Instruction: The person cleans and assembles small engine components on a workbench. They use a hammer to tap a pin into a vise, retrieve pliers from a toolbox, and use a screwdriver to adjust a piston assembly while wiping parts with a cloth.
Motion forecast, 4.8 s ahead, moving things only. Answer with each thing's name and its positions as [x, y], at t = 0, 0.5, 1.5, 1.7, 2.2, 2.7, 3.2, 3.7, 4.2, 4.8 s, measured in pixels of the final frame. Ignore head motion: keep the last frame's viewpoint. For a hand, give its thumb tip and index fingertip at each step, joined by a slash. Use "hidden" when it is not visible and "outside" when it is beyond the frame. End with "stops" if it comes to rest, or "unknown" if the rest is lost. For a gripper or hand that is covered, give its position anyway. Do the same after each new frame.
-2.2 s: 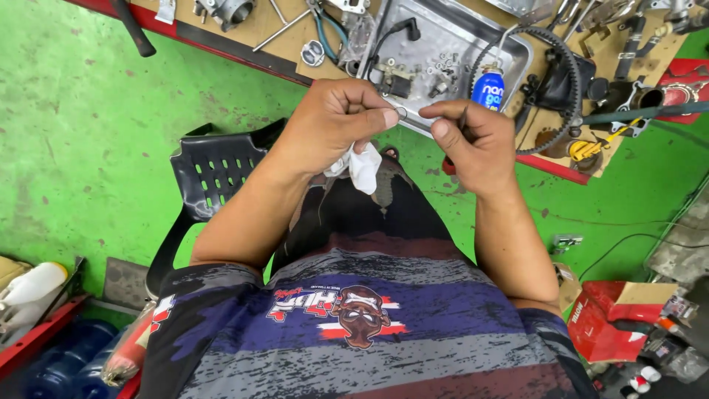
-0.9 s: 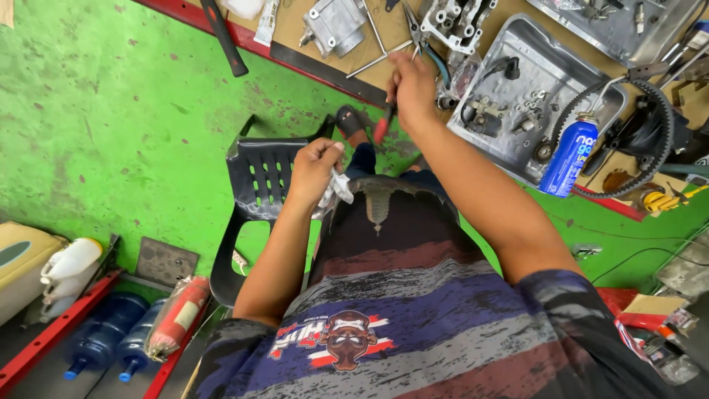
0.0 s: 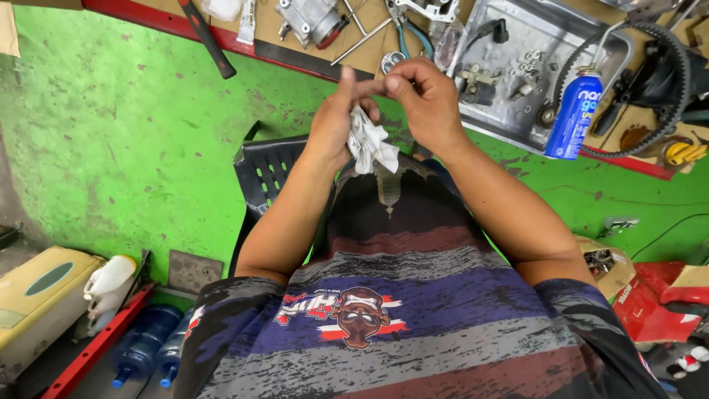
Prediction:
white cloth: [369, 142] [448, 134] [488, 181] [499, 176] [525, 187] [527, 181] [520, 177] [506, 184] [534, 197] [533, 206]
left hand: [346, 71]/[382, 84] [451, 146]/[455, 123] [489, 190]/[491, 194] [498, 200]/[502, 183] [525, 202]/[522, 191] [521, 191]/[524, 183] [507, 182]/[515, 179] [496, 171]/[502, 181] [522, 200]/[521, 208] [525, 195]/[532, 194]
right hand: [389, 80]/[389, 87] [462, 132]/[452, 134] [538, 177]/[531, 175] [548, 193]/[544, 187] [541, 199]/[541, 199] [541, 204]/[522, 184] [529, 192]/[527, 186] [523, 197]/[514, 195] [562, 201]/[570, 189] [541, 217]/[549, 213]

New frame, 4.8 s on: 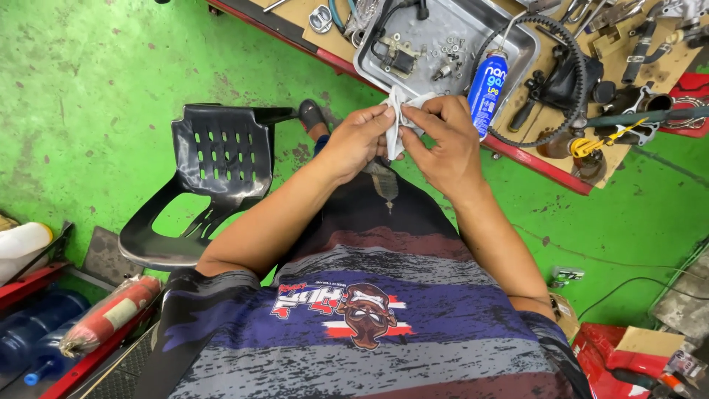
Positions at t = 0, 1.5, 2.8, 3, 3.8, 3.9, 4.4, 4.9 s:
white cloth: [400, 116] [369, 152] [399, 153] [417, 153] [404, 160] [401, 165] [395, 176] [391, 130]
small wire circlip: hidden hidden [434, 160] [441, 169] [454, 117] [458, 115] [455, 123] hidden
left hand: [396, 110]/[408, 116] [394, 122]/[396, 100] [434, 159]/[438, 157] [438, 165]/[440, 163] [448, 123]/[451, 114] [450, 121]/[457, 112] [444, 118]/[448, 121] [398, 76]/[417, 50]
right hand: [404, 125]/[404, 109] [421, 124]/[430, 107] [432, 158]/[437, 158] [438, 171]/[444, 169] [460, 122]/[461, 122] [463, 122]/[464, 120] [448, 134]/[447, 103] [438, 133]/[434, 123]

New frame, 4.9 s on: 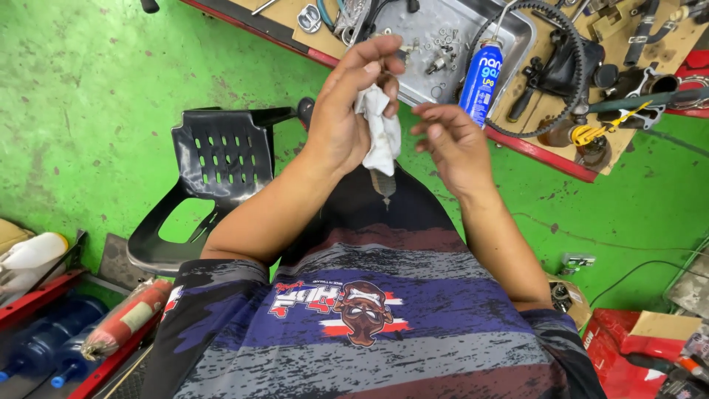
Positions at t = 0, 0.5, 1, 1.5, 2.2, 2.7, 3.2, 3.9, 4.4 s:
white cloth: [379, 129] [437, 108] [396, 127] [351, 56] outside outside outside outside hidden
left hand: [380, 73]/[398, 45] [433, 112]/[430, 84] [384, 124]/[378, 116] [329, 56]/[330, 42] outside outside outside outside [183, 84]/[194, 116]
right hand: [428, 128]/[425, 117] [456, 106]/[455, 93] [426, 131]/[424, 115] [349, 38]/[346, 32] outside outside outside [323, 36]/[326, 7] [329, 27]/[313, 13]

